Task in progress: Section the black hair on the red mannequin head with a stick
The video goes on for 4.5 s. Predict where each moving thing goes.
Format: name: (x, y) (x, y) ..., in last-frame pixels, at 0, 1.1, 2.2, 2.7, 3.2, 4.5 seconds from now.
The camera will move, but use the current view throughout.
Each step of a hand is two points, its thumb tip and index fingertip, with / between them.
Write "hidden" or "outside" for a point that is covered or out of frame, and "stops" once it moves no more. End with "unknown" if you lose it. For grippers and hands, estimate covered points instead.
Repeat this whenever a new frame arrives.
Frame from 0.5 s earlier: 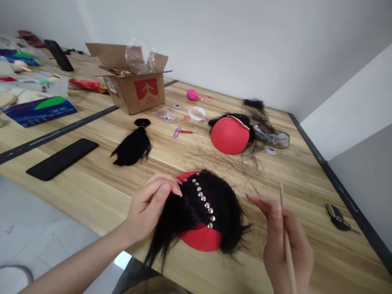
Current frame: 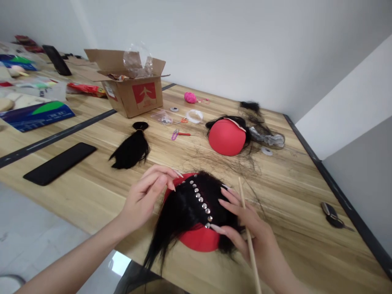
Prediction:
wooden stick: (249, 237) (244, 236) (240, 185) (239, 183) (259, 209) (272, 203)
red mannequin head with pinned black hair: (201, 212) (204, 216) (209, 212) (210, 209) (208, 209) (205, 193)
left hand: (165, 178)/(173, 192) (196, 223)/(203, 184) (199, 220)/(185, 187) (196, 215)/(186, 186) (185, 210)/(180, 187) (150, 122)/(145, 119)
right hand: (221, 222)/(219, 203) (220, 233)/(225, 186) (220, 175)/(215, 175) (219, 174)/(215, 177) (229, 218)/(222, 178) (255, 194)/(245, 186)

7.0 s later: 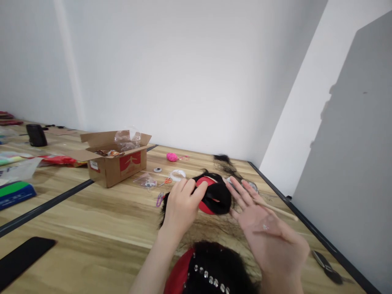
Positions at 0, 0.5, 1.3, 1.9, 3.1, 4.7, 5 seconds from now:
wooden stick: (269, 207) (238, 207) (249, 212) (251, 216) (258, 224) (261, 210) (268, 209)
black hair bundle: (209, 198) (216, 200) (225, 208) (230, 210) (234, 213) (238, 211) (249, 221)
yellow rubber band: hidden hidden (213, 206) (216, 212) (217, 212) (225, 214) (239, 223)
left hand: (196, 190)/(206, 184) (201, 191)/(210, 186) (203, 203)/(217, 191) (210, 216)/(226, 203) (213, 213)/(225, 193) (224, 217)/(227, 211) (232, 229)/(233, 216)
right hand: (261, 211)/(243, 180) (223, 202)/(234, 181) (233, 209)/(242, 185) (239, 211)/(237, 195) (244, 213)/(238, 203) (248, 197)/(248, 193) (259, 201)/(262, 202)

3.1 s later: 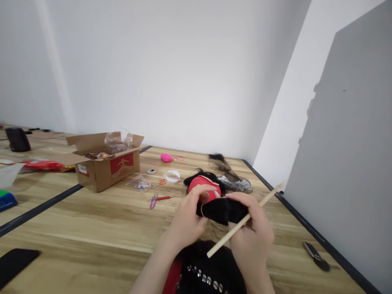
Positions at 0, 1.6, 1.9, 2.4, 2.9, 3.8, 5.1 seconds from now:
wooden stick: (245, 220) (249, 205) (255, 205) (263, 207) (265, 209) (270, 211) (277, 214)
black hair bundle: (219, 210) (225, 208) (237, 218) (242, 223) (243, 224) (248, 223) (248, 224)
yellow rubber band: (202, 210) (213, 211) (227, 220) (235, 228) (231, 227) (225, 227) (214, 223)
left hand: (203, 212)/(213, 191) (214, 215)/(217, 209) (222, 227)/(223, 214) (231, 237)/(232, 226) (232, 238)/(230, 234) (234, 235)/(236, 211) (221, 230)/(222, 232)
right hand: (232, 210)/(226, 200) (237, 193)/(236, 190) (246, 197)/(249, 198) (254, 198)/(258, 202) (256, 199)/(258, 202) (262, 203)/(266, 205) (269, 206)/(270, 205)

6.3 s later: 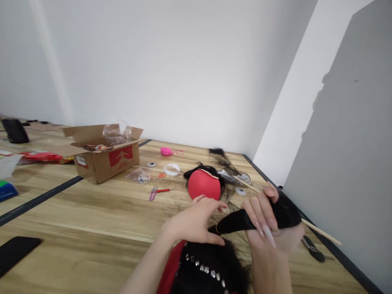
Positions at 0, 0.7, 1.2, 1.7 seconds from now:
wooden stick: (285, 209) (301, 221) (308, 223) (325, 226)
black hair bundle: (251, 219) (257, 221) (263, 223) (272, 222)
yellow rubber band: (217, 229) (216, 227) (211, 218) (207, 209)
left hand: (225, 251)/(228, 213) (212, 236)/(218, 212) (238, 253)/(240, 235) (210, 216)/(211, 216)
right hand: (280, 200)/(276, 200) (292, 204)/(288, 204) (302, 207)/(293, 206) (310, 200)/(316, 211)

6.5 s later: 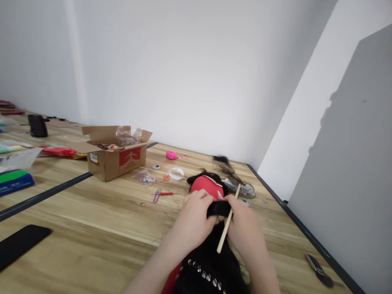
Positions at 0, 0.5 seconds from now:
wooden stick: (228, 219) (221, 222)
black hair bundle: (218, 220) (212, 227)
left hand: (213, 219)/(220, 211) (219, 233)/(219, 227)
right hand: (230, 214)/(220, 209) (218, 218)/(211, 212)

